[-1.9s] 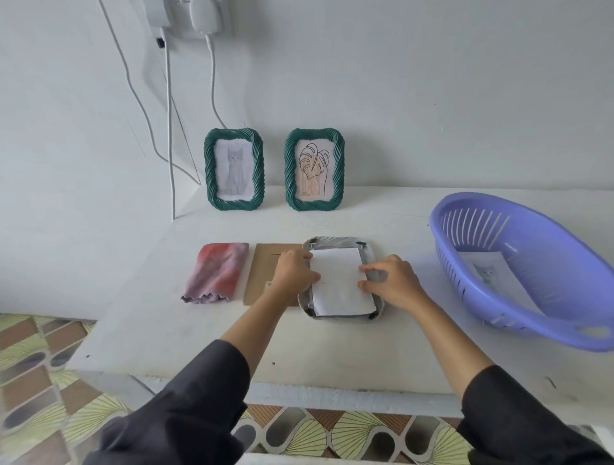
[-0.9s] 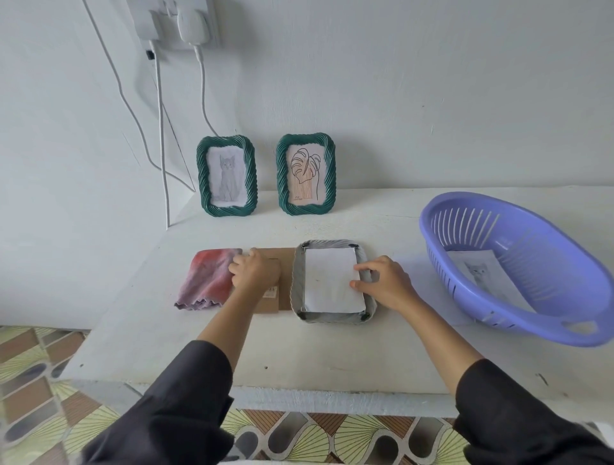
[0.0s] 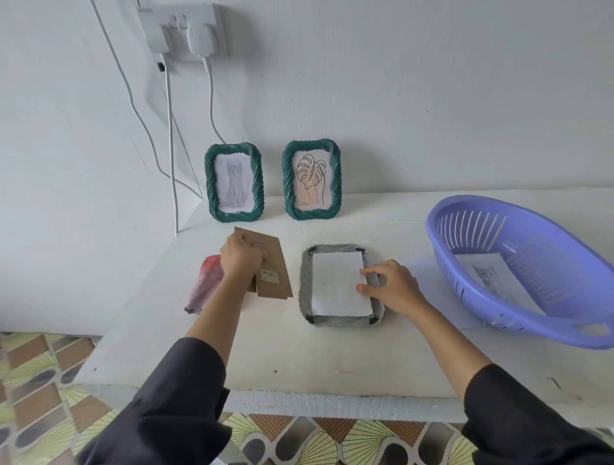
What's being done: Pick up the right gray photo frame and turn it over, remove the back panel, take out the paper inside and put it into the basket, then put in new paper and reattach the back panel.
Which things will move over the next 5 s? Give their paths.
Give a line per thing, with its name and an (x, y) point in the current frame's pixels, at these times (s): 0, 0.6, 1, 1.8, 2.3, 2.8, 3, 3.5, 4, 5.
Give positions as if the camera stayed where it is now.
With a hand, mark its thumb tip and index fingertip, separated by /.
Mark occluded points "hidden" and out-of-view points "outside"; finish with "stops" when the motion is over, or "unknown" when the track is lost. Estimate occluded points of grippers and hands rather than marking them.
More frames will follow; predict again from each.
brown cardboard back panel: (266, 263) (343, 279) (346, 278) (341, 282) stops
left hand: (260, 252)/(245, 234) (332, 269)/(326, 256) (335, 268)/(337, 265) (318, 273)/(311, 282) (319, 278)/(309, 278) (314, 284)/(301, 283) (316, 292)/(302, 290) (318, 299)/(297, 290) (306, 305)/(300, 298) (316, 321)/(317, 309)
right hand: (356, 287)/(359, 272) (367, 274)/(364, 267) (367, 276)/(364, 270) (365, 278)/(363, 269) (366, 275)/(362, 271) (367, 276)/(372, 278) (366, 288)/(379, 290) (363, 300)/(383, 298) (356, 303)/(376, 297) (363, 315)/(365, 313)

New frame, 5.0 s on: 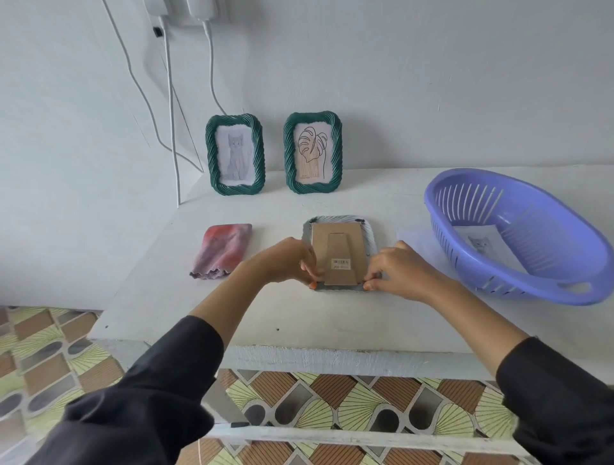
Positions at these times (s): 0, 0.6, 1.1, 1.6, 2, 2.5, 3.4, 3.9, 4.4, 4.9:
gray photo frame: (340, 253) (338, 253) (339, 253) (341, 257) (341, 260) (341, 259) (341, 255) (340, 256) (342, 255) (361, 226)
brown cardboard back panel: (339, 253) (338, 254) (339, 253) (339, 256) (339, 259) (340, 258) (340, 254) (339, 255) (340, 255) (356, 226)
left hand: (316, 286)/(316, 276) (319, 278)/(316, 277) (315, 277)/(313, 275) (310, 219)/(312, 216) (314, 221)/(316, 217) (316, 223)/(317, 222) (316, 243)/(302, 252) (317, 263)/(305, 260) (314, 263)/(308, 257) (324, 196)/(324, 196)
right hand: (361, 280)/(363, 278) (363, 272)/(369, 279) (365, 276)/(364, 278) (362, 220)/(361, 224) (360, 222)/(358, 217) (364, 225)/(359, 228) (367, 245)/(378, 258) (361, 260)/(367, 269) (376, 263)/(373, 261) (365, 196)/(363, 201)

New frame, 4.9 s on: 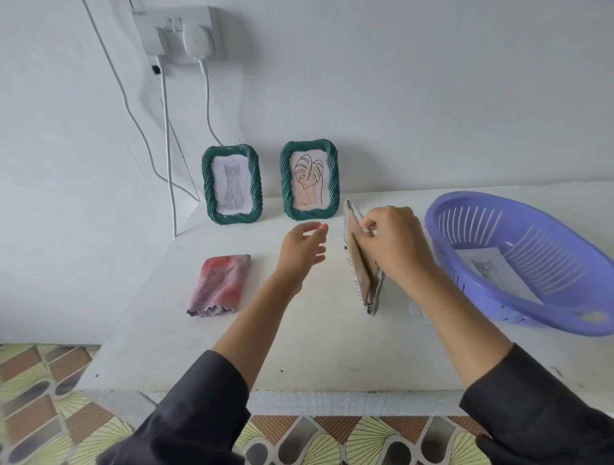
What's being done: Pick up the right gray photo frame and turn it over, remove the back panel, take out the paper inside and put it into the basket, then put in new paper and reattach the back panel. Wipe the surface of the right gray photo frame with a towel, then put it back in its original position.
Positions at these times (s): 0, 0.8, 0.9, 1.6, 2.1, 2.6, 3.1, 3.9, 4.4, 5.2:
gray photo frame: (365, 257) (333, 287) stops
paper with flower drawing: hidden (333, 283) (333, 283) (333, 282) (332, 283) (328, 271) (330, 272) (333, 302) (339, 284) (332, 283)
red and purple towel: (220, 285) (220, 285) (220, 285) (235, 284) (356, 235) (348, 296) (350, 300) (335, 270) (379, 237) (237, 285)
left hand: (325, 226)/(324, 226) (296, 274)/(302, 275) (300, 273)/(302, 275) (254, 263)/(227, 267) (304, 243)/(291, 234) (299, 267)/(302, 250) (298, 268)/(301, 252) (300, 267)/(302, 253) (326, 229)/(295, 216) (257, 268)/(224, 255)
right hand: (366, 227)/(365, 231) (357, 272)/(359, 255) (357, 273)/(359, 255) (350, 267)/(361, 249) (354, 232)/(354, 224) (353, 300)/(319, 293) (356, 302)/(320, 297) (337, 275)/(306, 263) (376, 234)/(371, 222) (356, 263)/(362, 254)

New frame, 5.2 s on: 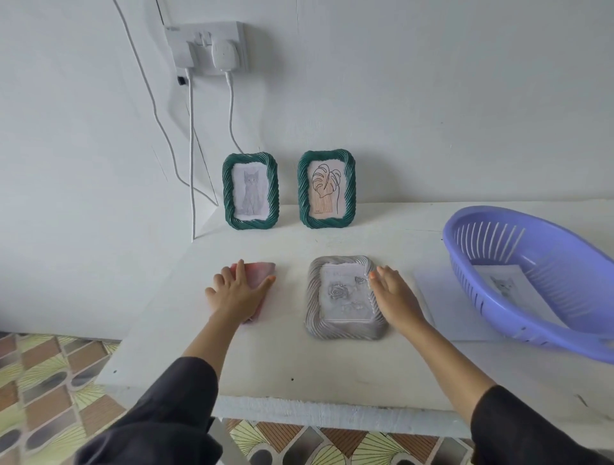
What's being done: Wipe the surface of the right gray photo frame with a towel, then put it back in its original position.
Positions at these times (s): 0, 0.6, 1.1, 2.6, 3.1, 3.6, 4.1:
gray photo frame: (346, 297) (346, 296) (344, 273) (408, 179) (404, 185) stops
paper with flower drawing: (345, 292) (344, 292) (344, 269) (408, 178) (404, 185) stops
red and purple towel: (250, 290) (236, 289) stops
left hand: (271, 274)/(239, 259) (311, 277)/(295, 281) (317, 271)/(319, 266) (383, 183)/(381, 175) (382, 194)/(380, 184) (383, 198)/(383, 188) (382, 201)/(378, 191)
right hand: (370, 274)/(376, 265) (368, 292)/(381, 295) (367, 279)/(376, 267) (423, 188)/(415, 185) (419, 193)/(419, 187) (422, 199)/(424, 190) (421, 199)/(418, 191)

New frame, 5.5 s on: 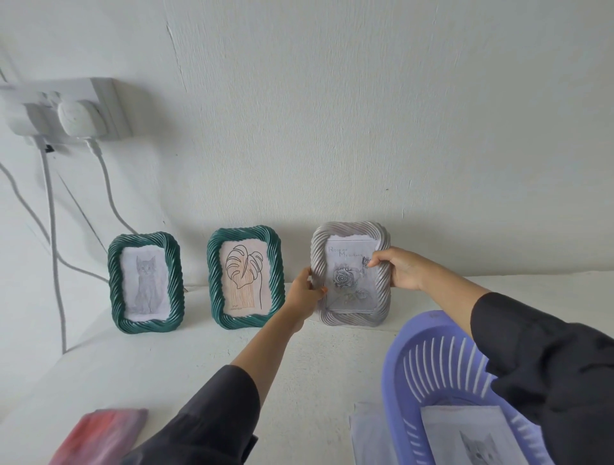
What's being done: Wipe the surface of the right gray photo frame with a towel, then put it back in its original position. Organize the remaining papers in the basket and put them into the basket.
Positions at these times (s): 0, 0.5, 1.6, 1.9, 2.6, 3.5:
thin translucent white sheets: (372, 436) (372, 436) (372, 436) (372, 436) (391, 423) (462, 383)
left hand: (321, 290)/(323, 276) (322, 291)/(323, 278) (322, 363)/(320, 365) outside outside (429, 433)/(410, 389)
right hand: (366, 269)/(356, 259) (362, 270)/(356, 260) (402, 302)/(436, 258) (401, 452)/(406, 395) outside/(407, 450) (520, 445)/(506, 427)

